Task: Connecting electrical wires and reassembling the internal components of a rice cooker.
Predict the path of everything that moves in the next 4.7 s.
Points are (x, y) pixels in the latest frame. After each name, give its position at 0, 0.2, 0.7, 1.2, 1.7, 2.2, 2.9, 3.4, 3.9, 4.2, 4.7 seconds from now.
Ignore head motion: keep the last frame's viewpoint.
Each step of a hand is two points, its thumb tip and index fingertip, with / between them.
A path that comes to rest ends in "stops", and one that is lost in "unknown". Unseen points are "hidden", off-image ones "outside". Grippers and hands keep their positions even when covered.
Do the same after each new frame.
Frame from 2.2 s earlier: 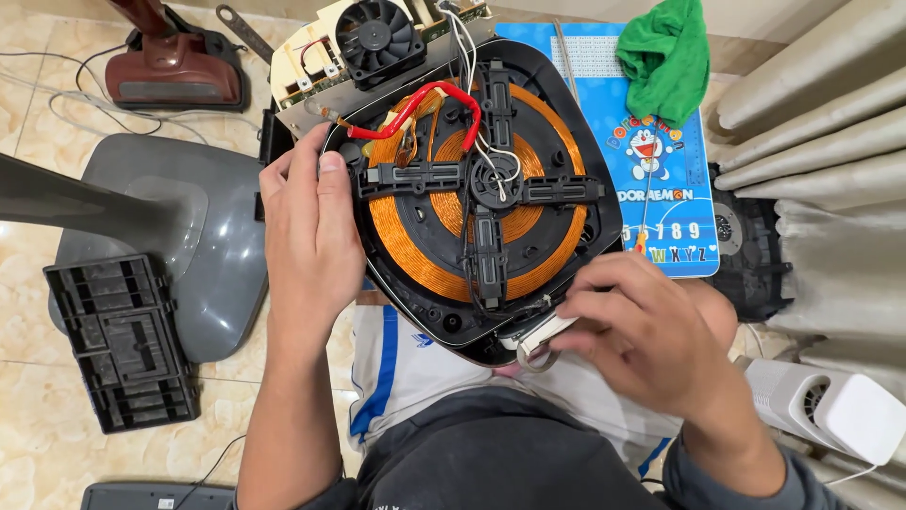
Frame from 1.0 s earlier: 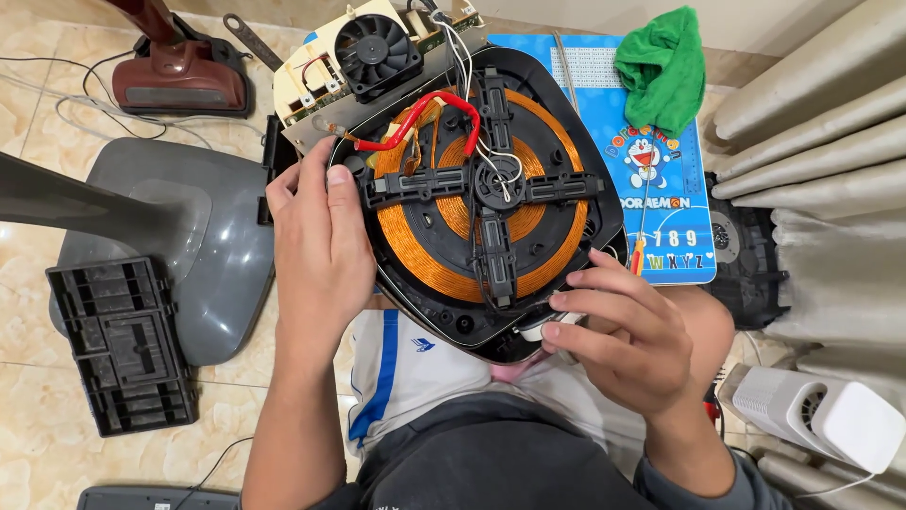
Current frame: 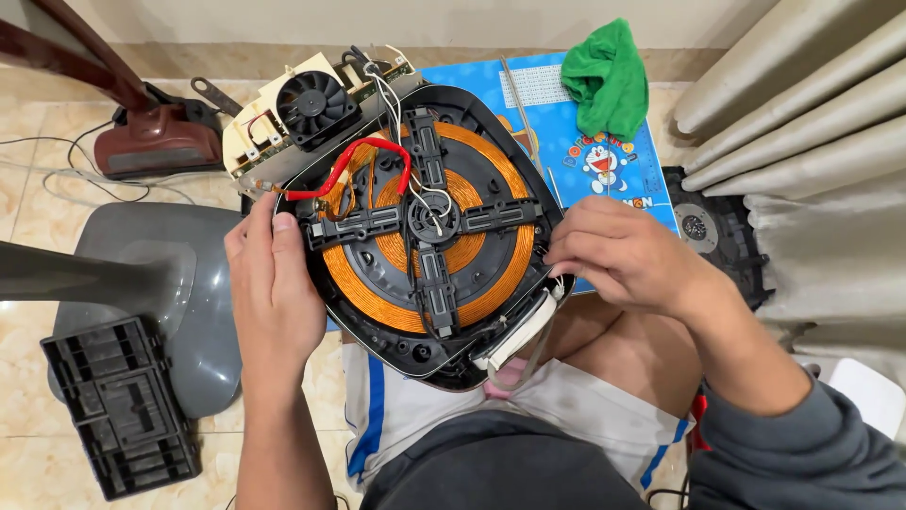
black inner housing with copper induction coil: (422, 227) (421, 227) (429, 218) (444, 226) (428, 224) (433, 222) (434, 229) (433, 232) (428, 231) (429, 227) (429, 222)
left hand: (280, 223)/(280, 196) (286, 215)/(282, 184) (314, 237)/(276, 183) (411, 328)/(346, 261) (444, 365)/(438, 359) (458, 362)/(448, 366) (467, 369)/(454, 369) (470, 371)/(457, 368) (466, 373)/(457, 369) (467, 362)/(456, 359) (462, 360)/(453, 358)
right hand: (546, 263)/(553, 264) (548, 262)/(551, 264) (575, 269)/(566, 267) (571, 276)/(570, 269) (562, 279)/(560, 269) (563, 281)/(562, 275) (575, 297)/(565, 267) (558, 301)/(563, 268) (551, 307)/(562, 272) (556, 354)/(532, 338) (535, 362)/(525, 331)

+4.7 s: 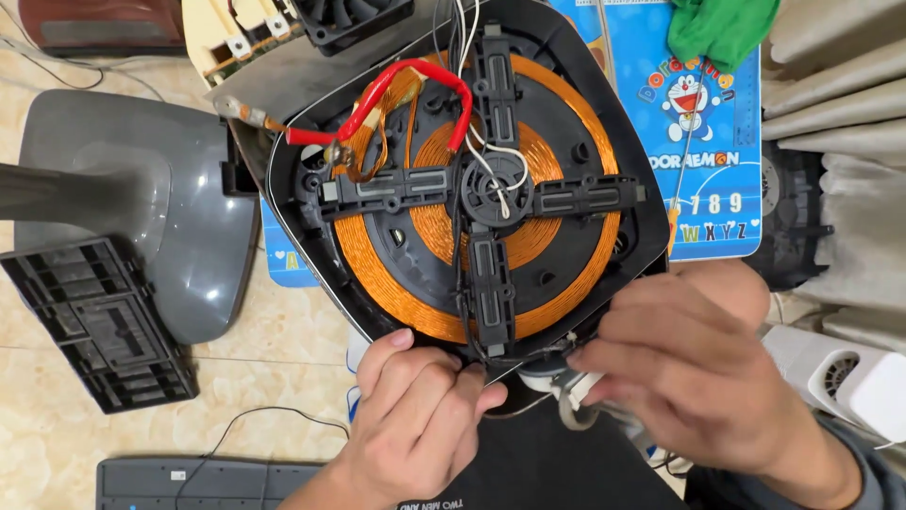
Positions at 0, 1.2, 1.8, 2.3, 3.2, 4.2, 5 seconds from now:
black inner housing with copper induction coil: (474, 187) (470, 187) (472, 187) (463, 196) (460, 198) (511, 199) (504, 191)
dark rice cooker outer shell: (460, 207) (457, 202) (459, 201) (465, 209) (451, 216) (456, 208) (483, 197)
white and grey round cord reel: (573, 374) (555, 381) (573, 387) (573, 359) (585, 354) (626, 352) (581, 369)
left hand: (495, 377)/(486, 376) (482, 380)/(481, 376) (487, 380)/(486, 378) (557, 426)/(531, 396) (584, 381)/(578, 356) (688, 386)/(686, 383) (557, 433)/(556, 382)
right hand: (586, 392)/(584, 358) (574, 390)/(553, 365) (545, 400)/(535, 376) (674, 337)/(730, 304) (595, 353)/(641, 311) (605, 332)/(647, 301) (635, 381)/(639, 375)

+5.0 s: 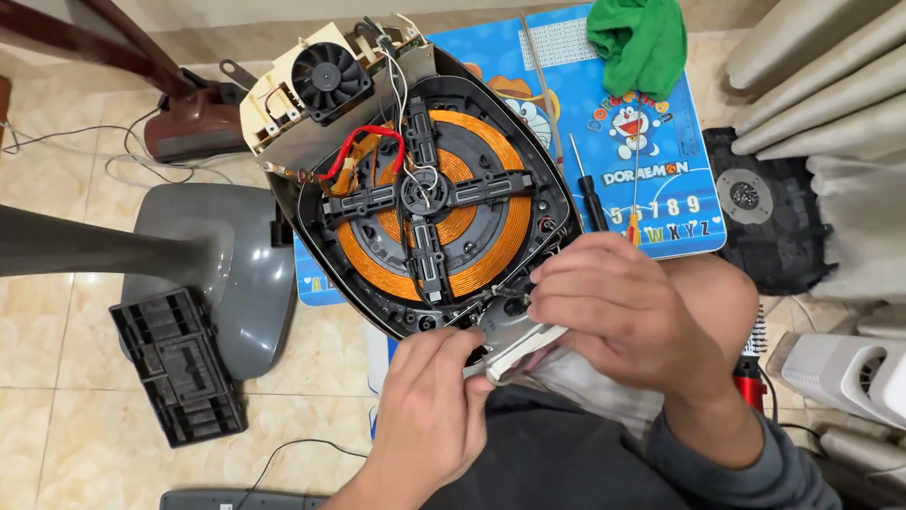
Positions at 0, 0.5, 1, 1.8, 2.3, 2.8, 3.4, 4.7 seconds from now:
black inner housing with copper induction coil: (422, 201) (407, 217) (390, 213) (400, 209) (395, 209) (408, 211) (420, 225) (414, 233)
dark rice cooker outer shell: (422, 213) (401, 222) stops
white and grey round cord reel: (521, 337) (506, 305) (487, 283) (537, 298) (568, 322) stops
left hand: (491, 379)/(482, 336) (495, 356)/(478, 320) (489, 345)/(448, 303) (450, 361)/(452, 343) (358, 312)/(355, 301) (346, 310)/(328, 280) (337, 318)/(313, 294) (336, 312)/(286, 287)
right hand: (546, 329)/(534, 317) (513, 302)/(499, 280) (476, 272)/(459, 252) (522, 250)/(508, 252) (586, 207)/(575, 205) (564, 234)/(557, 217) (575, 249)/(557, 231) (593, 238)/(591, 226)

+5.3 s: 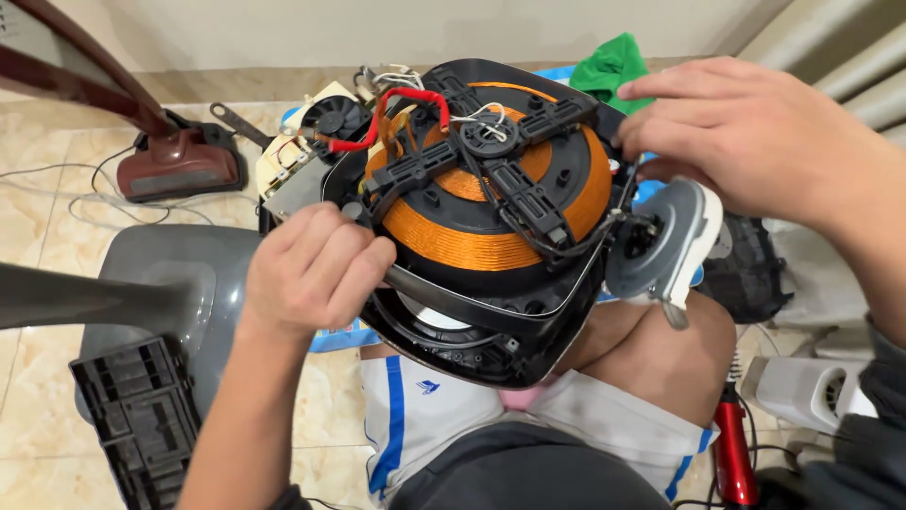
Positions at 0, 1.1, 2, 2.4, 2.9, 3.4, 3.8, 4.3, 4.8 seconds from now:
black inner housing with copper induction coil: (481, 187) (502, 193) (483, 191) (481, 186) (482, 188) (478, 190) (479, 189) (479, 191) (477, 184)
white and grey round cord reel: (665, 244) (688, 204) (695, 177) (682, 161) (666, 165) (667, 177) (664, 174) (666, 179) (673, 169)
left hand: (380, 228)/(382, 244) (455, 308)/(412, 270) (440, 302)/(391, 263) stops
right hand: (662, 167)/(643, 141) (671, 240)/(702, 267) (663, 212)/(680, 223) (645, 212)/(652, 206) (637, 209)/(636, 205) (653, 208)/(654, 215) (648, 209)/(648, 221) (644, 209)/(651, 213) (652, 213)/(651, 214)

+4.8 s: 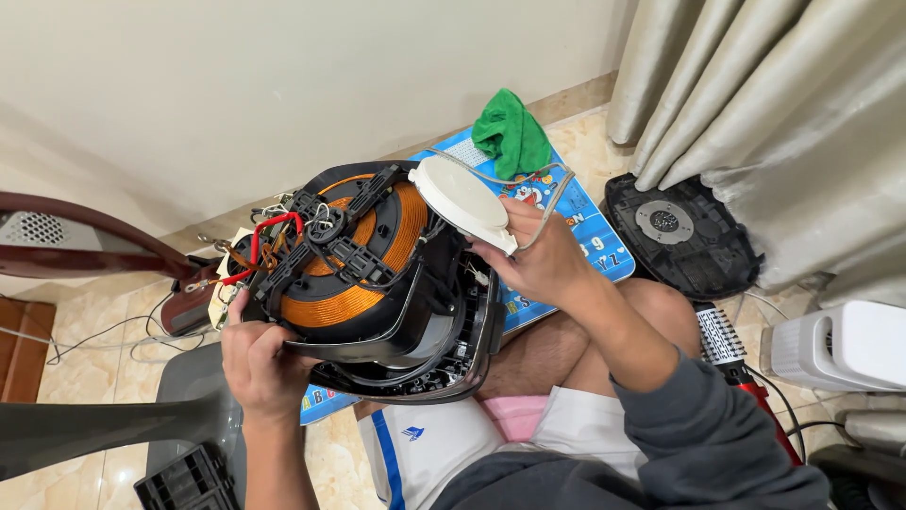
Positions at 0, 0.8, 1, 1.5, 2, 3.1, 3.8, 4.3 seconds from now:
white and grey round cord reel: (463, 201) (458, 197) (456, 194) (461, 196) (458, 195) (457, 200) (461, 204) (477, 239)
left hand: (331, 351)/(291, 331) (330, 355)/(290, 333) (332, 354)/(291, 332) (335, 352)/(294, 333) (333, 355)/(294, 334) (345, 355)/(294, 338) stops
right hand: (469, 236)/(476, 236) (466, 240)/(467, 237) (467, 237)/(470, 229) (477, 232)/(476, 236) (483, 233)/(480, 241) (479, 235)/(473, 234) (483, 254)/(475, 252) (481, 331)/(476, 321)

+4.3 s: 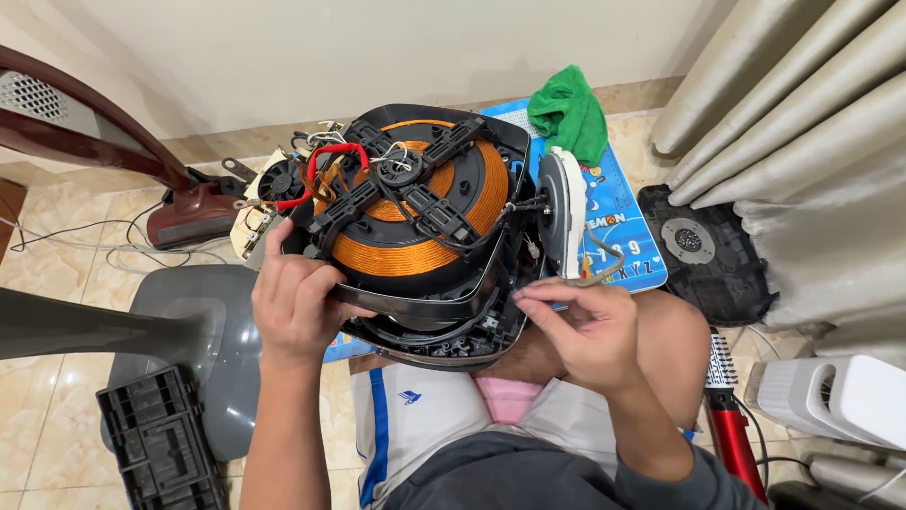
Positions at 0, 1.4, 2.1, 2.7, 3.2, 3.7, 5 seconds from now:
black inner housing with copper induction coil: (411, 207) (377, 196) (412, 199) stops
white and grey round cord reel: (562, 210) (562, 210) (557, 215) (557, 186) stops
left hand: (385, 303)/(338, 273) (360, 282)/(312, 272) (383, 297)/(337, 263) (379, 296)/(334, 262) (380, 298)/(335, 268) stops
right hand: (525, 305)/(525, 294) (753, 237)/(714, 237) (513, 300)/(508, 286) (513, 274)/(512, 264) (516, 267)/(504, 266) (511, 273)/(505, 271) (516, 276)/(511, 278)

